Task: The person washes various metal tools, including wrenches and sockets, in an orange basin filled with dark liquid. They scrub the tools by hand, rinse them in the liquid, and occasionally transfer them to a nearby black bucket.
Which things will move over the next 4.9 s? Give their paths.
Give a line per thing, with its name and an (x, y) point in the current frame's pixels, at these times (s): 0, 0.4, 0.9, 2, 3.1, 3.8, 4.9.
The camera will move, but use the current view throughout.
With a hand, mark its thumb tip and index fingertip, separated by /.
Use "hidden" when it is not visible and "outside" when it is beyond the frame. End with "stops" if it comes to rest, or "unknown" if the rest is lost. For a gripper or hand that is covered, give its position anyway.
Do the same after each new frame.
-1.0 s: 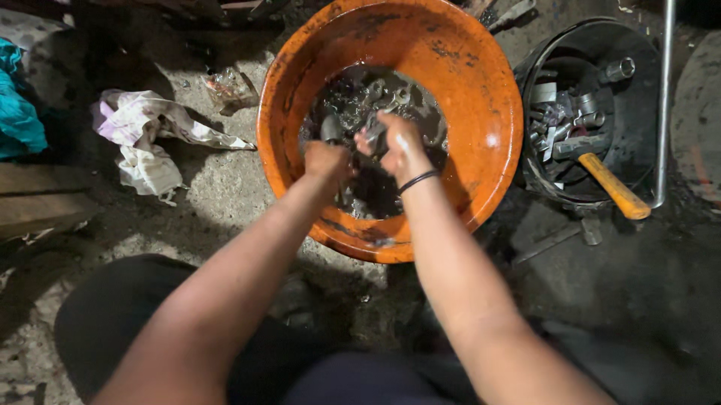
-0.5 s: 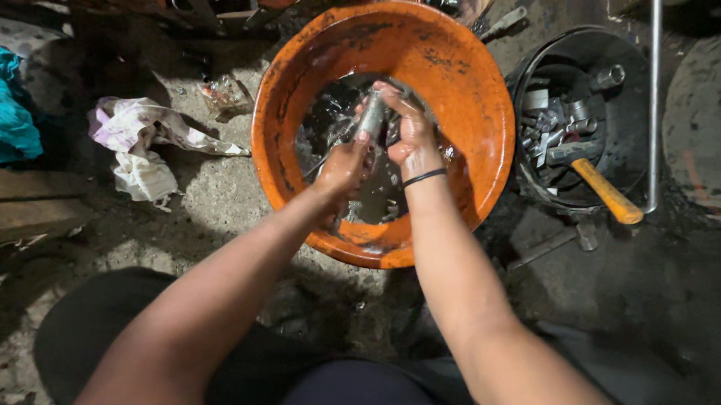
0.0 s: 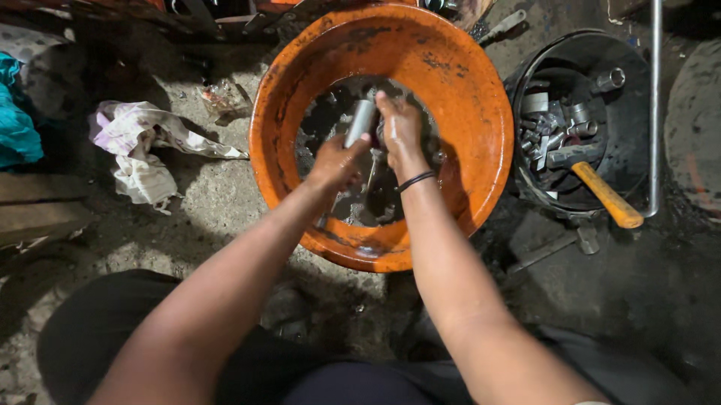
long silver socket tool: (360, 124) (341, 83) (444, 17) (489, 2) stops
steel wrench: hidden hidden hidden hidden (342, 128) (349, 128) (358, 161)
small gray scrubbing rag: hidden hidden (374, 132) (374, 132) (410, 143) hidden hidden
left hand: (364, 134)/(360, 146) (345, 98)/(353, 102) (366, 140)/(330, 98) (361, 165)/(332, 113) (343, 153)/(347, 148) (328, 119)/(349, 135) (358, 166)/(360, 167)
right hand: (382, 93)/(379, 104) (358, 127)/(359, 139) (428, 62)/(431, 83) (397, 66)/(401, 51) (390, 158)/(393, 138) (337, 158)/(344, 142) (373, 138)/(378, 125)

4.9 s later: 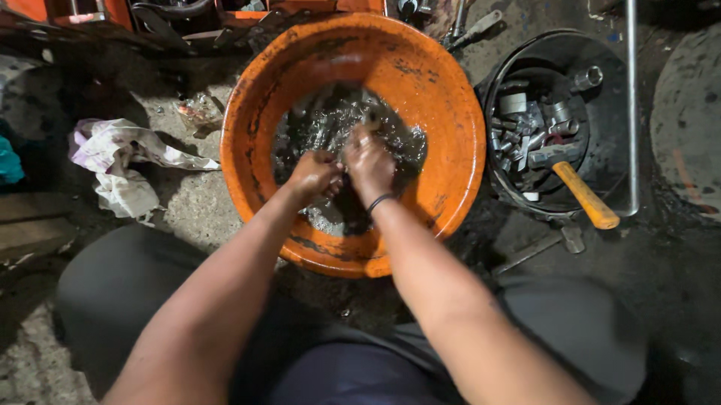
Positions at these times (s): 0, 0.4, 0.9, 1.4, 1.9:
steel wrench: (341, 161) (352, 156) (362, 154) (334, 151) (346, 145)
small gray scrubbing rag: hidden (386, 134) (404, 122) (386, 119) (366, 116)
left hand: (341, 166)/(344, 167) (340, 177)/(342, 178) (341, 171)/(338, 167) (326, 171)/(331, 162) (338, 166)/(342, 150)
right hand: (355, 139)/(360, 126) (386, 123)/(381, 120) (398, 129)/(411, 118) (377, 145)/(393, 132) (357, 121)/(366, 124)

